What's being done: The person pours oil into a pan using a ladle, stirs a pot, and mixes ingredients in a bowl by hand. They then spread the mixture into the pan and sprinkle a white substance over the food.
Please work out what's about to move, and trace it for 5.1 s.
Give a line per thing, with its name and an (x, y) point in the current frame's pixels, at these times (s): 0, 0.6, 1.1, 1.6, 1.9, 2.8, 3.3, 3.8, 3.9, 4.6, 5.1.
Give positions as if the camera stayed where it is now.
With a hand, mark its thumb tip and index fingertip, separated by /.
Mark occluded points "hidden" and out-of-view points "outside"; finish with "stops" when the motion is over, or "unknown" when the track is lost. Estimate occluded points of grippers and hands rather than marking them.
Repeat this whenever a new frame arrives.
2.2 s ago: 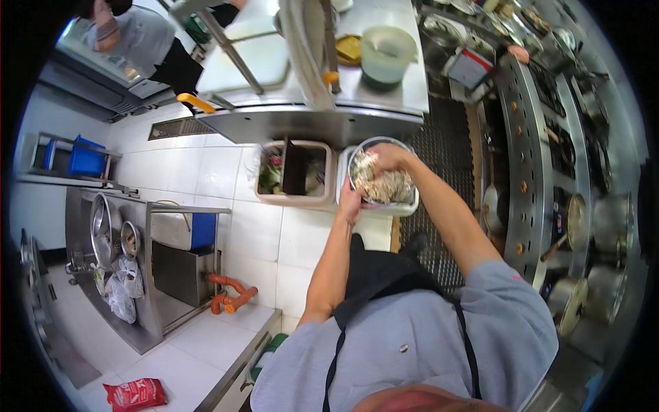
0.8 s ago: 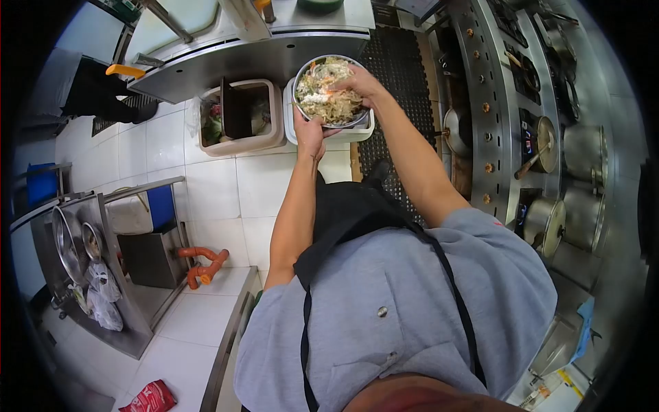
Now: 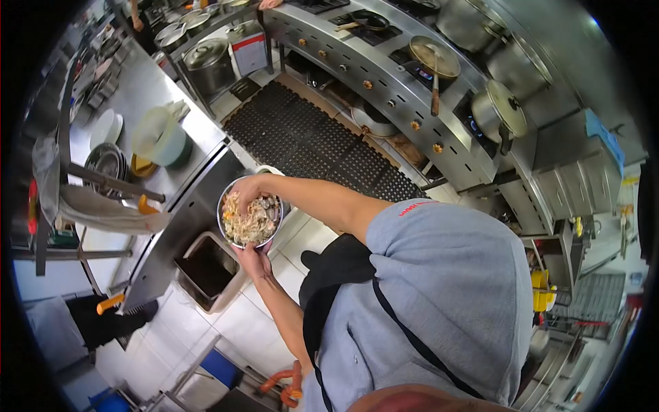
steel mixing bowl of battered vegetable mixture: (250, 212) (260, 209) (236, 208) (229, 213) (238, 213) (246, 218) (245, 218) (223, 221) (225, 218) (237, 215) (245, 209)
left hand: (255, 238)/(234, 226) (259, 236)/(239, 221) (245, 233)/(220, 226) (241, 230)/(220, 232) (252, 233)/(222, 237) (250, 238)/(230, 228) (251, 242)/(231, 231) (240, 239)/(211, 243) (243, 236)/(211, 244) (249, 235)/(219, 234) (253, 229)/(226, 221)
right hand: (243, 214)/(232, 206) (250, 228)/(241, 227) (246, 226)/(218, 207) (230, 219)/(223, 199) (223, 201)/(220, 203) (238, 230)/(216, 211) (248, 227)/(239, 221) (220, 223)/(211, 200) (215, 221)/(212, 201) (233, 208)/(222, 195) (242, 211)/(228, 202)

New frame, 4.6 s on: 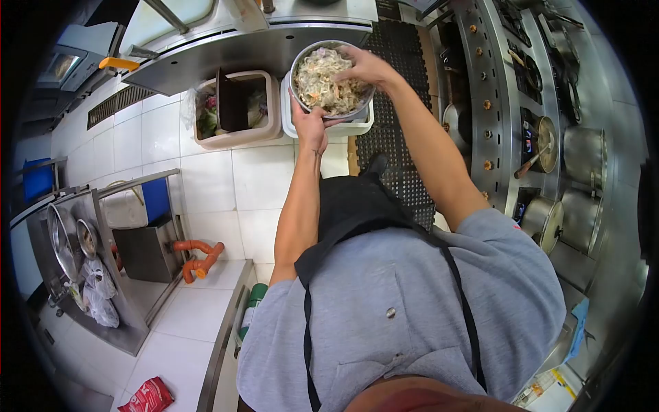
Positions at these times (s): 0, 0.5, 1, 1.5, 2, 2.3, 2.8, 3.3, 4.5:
steel mixing bowl of battered vegetable mixture: (332, 80) (341, 83) (343, 79) (339, 74) (348, 82) (343, 78) (354, 81) (348, 77) (347, 86)
left hand: (324, 105)/(297, 79) (331, 104)/(312, 77) (334, 102)/(311, 71) (327, 97)/(308, 71) (334, 104)/(317, 73) (329, 98)/(310, 70) (343, 103)/(322, 83) (339, 102)/(320, 75) (334, 108)/(319, 84)
right hand: (335, 73)/(333, 54) (339, 82)/(332, 65) (333, 76)/(328, 60) (345, 70)/(335, 50) (351, 78)/(341, 59) (354, 55)/(344, 38) (340, 74)/(340, 61) (350, 79)/(351, 57) (347, 79)/(343, 63)

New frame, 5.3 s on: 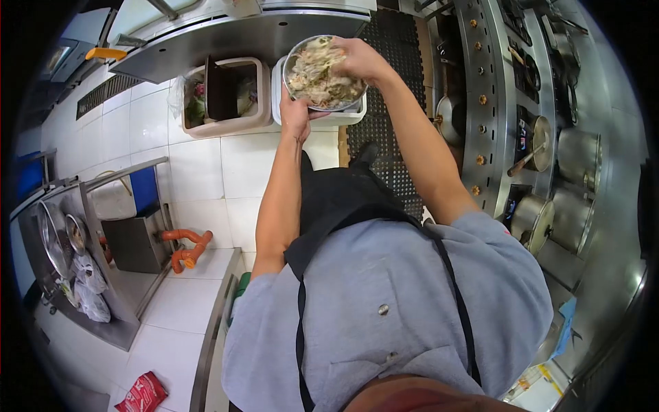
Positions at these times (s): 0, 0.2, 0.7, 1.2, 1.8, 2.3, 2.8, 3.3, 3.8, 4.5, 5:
steel mixing bowl of battered vegetable mixture: (324, 74) (327, 72) (327, 81) (331, 70) (330, 75) (341, 90) (349, 87) (342, 79) (350, 86) (359, 84) (345, 72)
left hand: (312, 99)/(295, 70) (313, 96)/(295, 65) (312, 103)/(294, 73) (319, 91)/(294, 61) (322, 99)/(299, 68) (327, 112)/(308, 81) (336, 113)/(311, 79) (331, 102)/(312, 72) (339, 110)/(316, 79) (346, 107)/(321, 78) (330, 96)/(306, 67)
right hand: (334, 67)/(325, 47) (329, 62)/(325, 39) (333, 70)/(324, 60) (326, 58)/(332, 43) (345, 73)/(338, 48) (342, 83)/(336, 64) (343, 71)/(333, 66) (349, 82)/(343, 63) (359, 75)/(350, 61) (353, 83)/(345, 75) (358, 65)/(354, 53)

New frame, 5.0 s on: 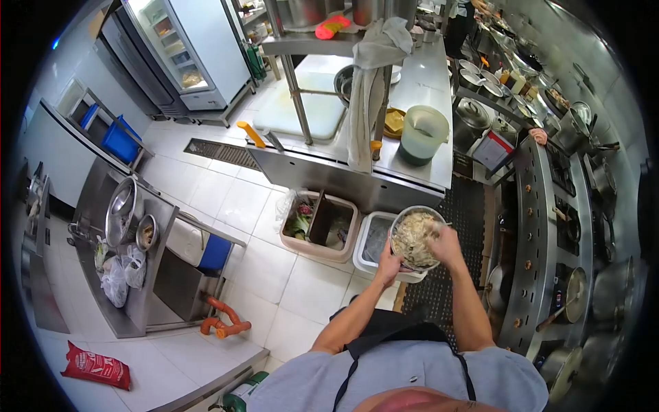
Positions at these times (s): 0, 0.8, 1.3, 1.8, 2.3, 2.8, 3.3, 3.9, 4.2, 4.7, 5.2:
steel mixing bowl of battered vegetable mixture: (418, 238) (409, 253) (397, 229) (407, 239) (414, 243) (400, 244) (405, 249) (412, 251) (414, 251) (415, 252) (420, 255)
left hand: (403, 254)/(392, 227) (392, 261)/(393, 236) (384, 245)/(377, 218) (394, 258)/(381, 230) (397, 258)/(389, 229) (387, 263)/(380, 235) (393, 267)/(382, 241) (397, 267)/(388, 238) (400, 267)/(390, 237) (400, 269)/(392, 239) (403, 269)/(395, 239)
right hand: (428, 234)/(427, 224) (395, 247)/(392, 251) (417, 237)/(409, 225) (413, 232)/(407, 222) (399, 248)/(396, 238) (415, 243)/(412, 236) (400, 251)/(409, 244) (428, 231)/(426, 226) (424, 234)/(418, 223) (421, 245)/(422, 240) (419, 241)/(421, 232)

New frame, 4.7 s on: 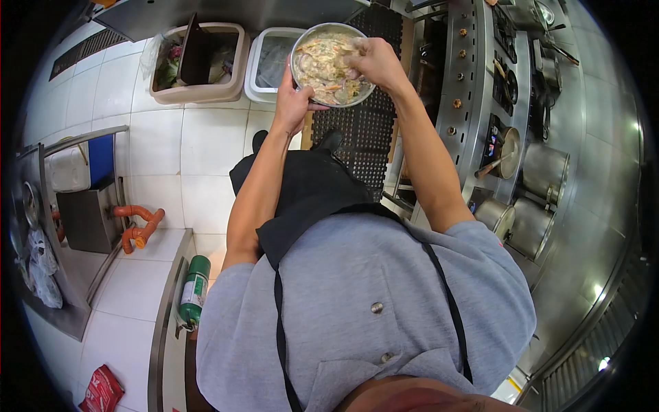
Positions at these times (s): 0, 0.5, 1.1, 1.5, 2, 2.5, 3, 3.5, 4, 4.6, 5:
steel mixing bowl of battered vegetable mixture: (334, 66) (342, 69) (335, 65) (335, 71) (341, 77) (350, 63) (348, 55) (367, 64) (367, 59) (341, 46) (352, 59)
left hand: (314, 89)/(296, 51) (318, 89)/(303, 50) (317, 87)/(296, 50) (317, 92)/(297, 58) (322, 96)/(307, 59) (331, 84)/(316, 45) (327, 73)/(319, 42) (345, 80)/(335, 46) (347, 74)/(337, 37) (325, 67)/(314, 32) (337, 77)/(318, 42)
right hand: (344, 55)/(344, 50) (339, 51)/(339, 41) (328, 65)/(326, 47) (346, 72)/(341, 46) (353, 61)/(340, 48) (334, 59)/(334, 45) (358, 58)/(353, 42) (374, 49)/(362, 40) (352, 50)/(346, 41) (367, 56)/(350, 46) (342, 45)/(333, 38)

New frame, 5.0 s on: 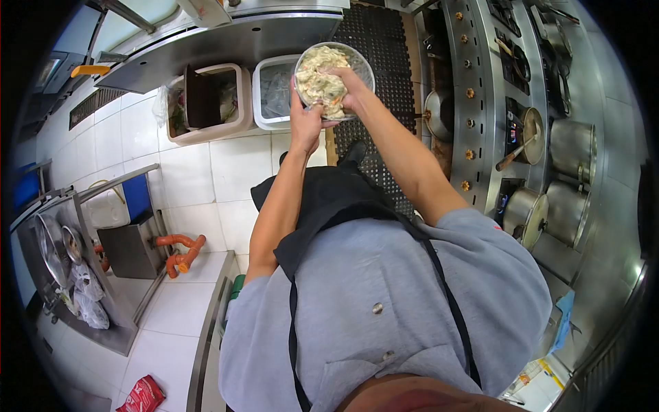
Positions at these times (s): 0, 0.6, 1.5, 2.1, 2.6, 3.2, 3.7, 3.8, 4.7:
steel mixing bowl of battered vegetable mixture: (334, 81) (347, 69) (343, 81) (327, 80) (336, 84) (431, 63) (500, 40) (506, 35) (534, 43)
left hand: (323, 103)/(298, 72) (332, 93)/(317, 59) (325, 102)/(312, 70) (319, 108)/(288, 77) (322, 108)/(305, 77) (412, 74)/(408, 49) (490, 42)/(486, 23) (497, 35)/(493, 18) (529, 37)/(532, 33)
right hand: (322, 69)/(314, 63) (355, 58)/(350, 44) (361, 77)/(350, 65) (319, 74)/(325, 59) (344, 80)/(344, 67) (453, 57)/(451, 56) (495, 36)/(496, 46) (502, 32)/(503, 42) (522, 50)/(522, 50)

